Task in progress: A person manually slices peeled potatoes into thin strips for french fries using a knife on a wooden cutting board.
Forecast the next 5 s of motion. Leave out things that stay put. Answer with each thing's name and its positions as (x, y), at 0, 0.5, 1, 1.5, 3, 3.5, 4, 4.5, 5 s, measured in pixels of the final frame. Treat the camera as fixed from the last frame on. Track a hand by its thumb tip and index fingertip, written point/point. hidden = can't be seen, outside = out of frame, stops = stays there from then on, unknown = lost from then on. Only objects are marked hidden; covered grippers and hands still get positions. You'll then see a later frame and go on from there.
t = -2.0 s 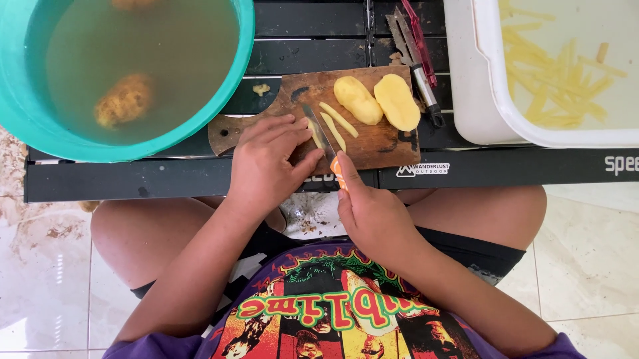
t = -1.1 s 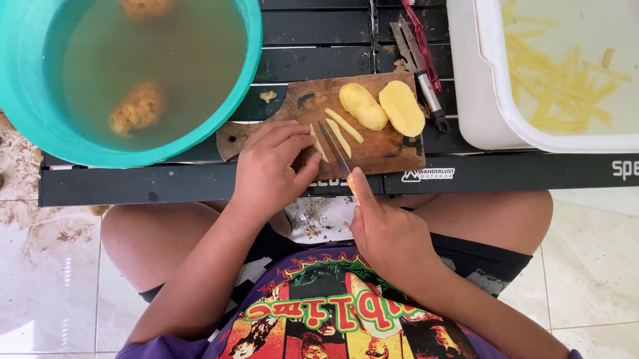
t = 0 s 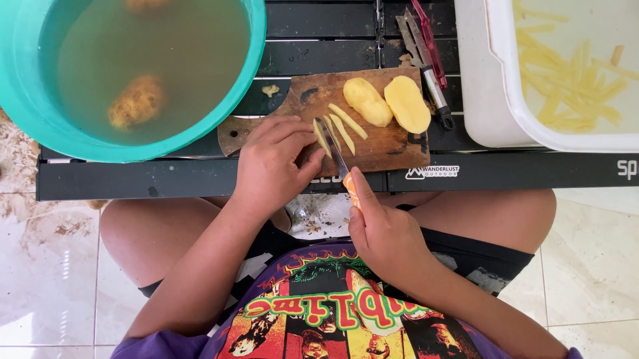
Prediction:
orange-handled knife: (341, 166) (341, 166) (342, 167) (341, 169) (341, 171) (354, 171) (359, 171) (375, 164) (594, 111)
thin potato slivers: (330, 131) (330, 131) (330, 131) (330, 131) (330, 131) (330, 131) (323, 133) (337, 115) hidden
left hand: (321, 144)/(316, 139) (320, 143)/(316, 139) (321, 143)/(316, 138) (321, 144)/(317, 140) (314, 152)/(313, 126) (311, 150)/(310, 128) (318, 139)/(314, 137) (313, 135)/(309, 126) (320, 199)/(324, 164)
right hand: (355, 212)/(353, 168) (356, 213)/(353, 168) (356, 214)/(354, 170) (353, 215)/(351, 169) (367, 231)/(361, 178) (371, 217)/(372, 172) (381, 207)/(369, 171) (405, 193)/(391, 155) (609, 163)/(624, 123)

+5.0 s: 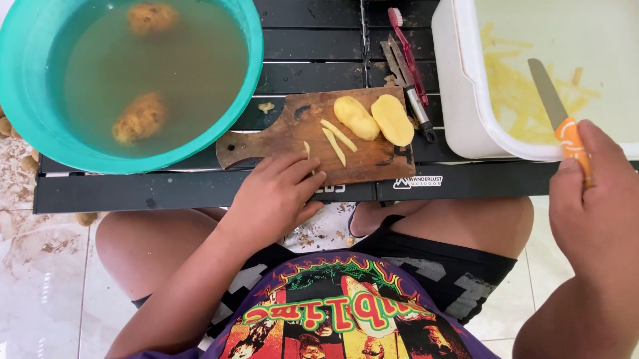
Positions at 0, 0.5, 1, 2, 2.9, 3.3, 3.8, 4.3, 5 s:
orange-handled knife: (562, 122) (569, 116) (629, 101) (528, 133) (458, 148) (358, 168) (344, 166) (345, 168) (345, 171)
thin potato slice: (307, 150) (312, 160) (448, 160) hidden hidden hidden hidden hidden hidden
left hand: (317, 206)/(321, 173) (306, 195)/(312, 177) (421, 152)/(424, 143) (328, 155)/(330, 149) (320, 144)/(323, 139) (330, 159)/(314, 137) (330, 162)/(312, 138) stops
right hand: (578, 167)/(588, 132) (585, 168)/(600, 130) (638, 166)/(635, 150) (541, 184)/(557, 148) (475, 193)/(484, 161) (379, 203)/(375, 171) (365, 202)/(356, 172) stops

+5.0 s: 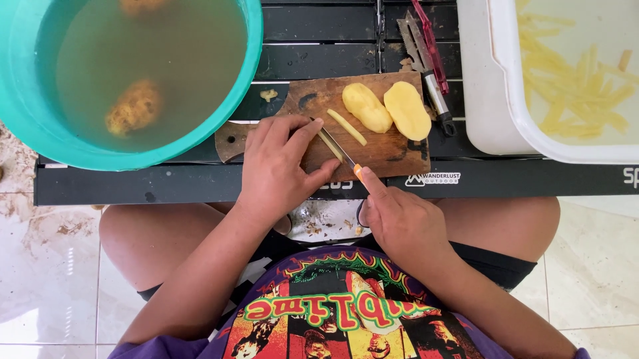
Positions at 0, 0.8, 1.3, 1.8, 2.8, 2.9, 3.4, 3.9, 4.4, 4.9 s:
orange-handled knife: (351, 163) (345, 167) (380, 173) (382, 174) (400, 166) (436, 159) (625, 128) (519, 154) (361, 165) (349, 168)
tapered potato strip: (330, 145) (327, 143) (331, 146) (336, 148) (353, 127) (383, 98) hidden hidden hidden hidden
long potato strip: (347, 127) (347, 127) (347, 127) (347, 127) (347, 127) (347, 127) (344, 129) (333, 144) (326, 144) (327, 144)
left hand: (337, 157)/(320, 122) (335, 162)/(317, 114) (334, 159)/(317, 134) (331, 159)/(325, 133) (332, 159)/(320, 138) (328, 160)/(318, 135) (323, 132)/(329, 111) (314, 134)/(321, 127) (331, 156)/(316, 138) (327, 160)/(314, 137)
right hand: (372, 197)/(362, 165) (370, 210)/(351, 178) (404, 210)/(397, 176) (419, 199)/(403, 176) (443, 186)/(426, 164) (477, 191)/(463, 163) outside (550, 206)/(565, 175) (378, 205)/(378, 171) (370, 216)/(366, 175)

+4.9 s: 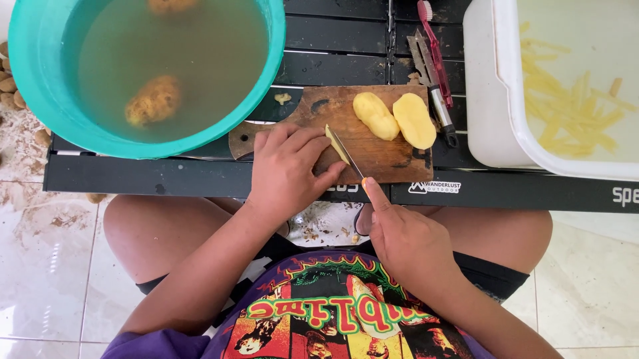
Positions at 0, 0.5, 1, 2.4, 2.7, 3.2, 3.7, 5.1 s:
orange-handled knife: (358, 172) (357, 172) (354, 167) (391, 175) (394, 173) (393, 170) (395, 168) (598, 138)
long potato strip: (337, 147) (336, 147) (337, 146) (341, 149) (342, 150) (353, 139) (365, 146) hidden
left hand: (337, 163)/(326, 139) (336, 164)/(326, 140) (338, 162)/(328, 142) (341, 164)/(334, 154) (341, 163)/(333, 155) (341, 167)/(337, 133) (345, 166)/(352, 135) (350, 116)/(363, 91)
right hand: (376, 219)/(374, 178) (377, 218)/(374, 178) (371, 217)/(367, 174) (405, 200)/(395, 175) (426, 189)/(414, 172) (429, 183)/(414, 169) (432, 183)/(416, 169) (625, 184)/outside

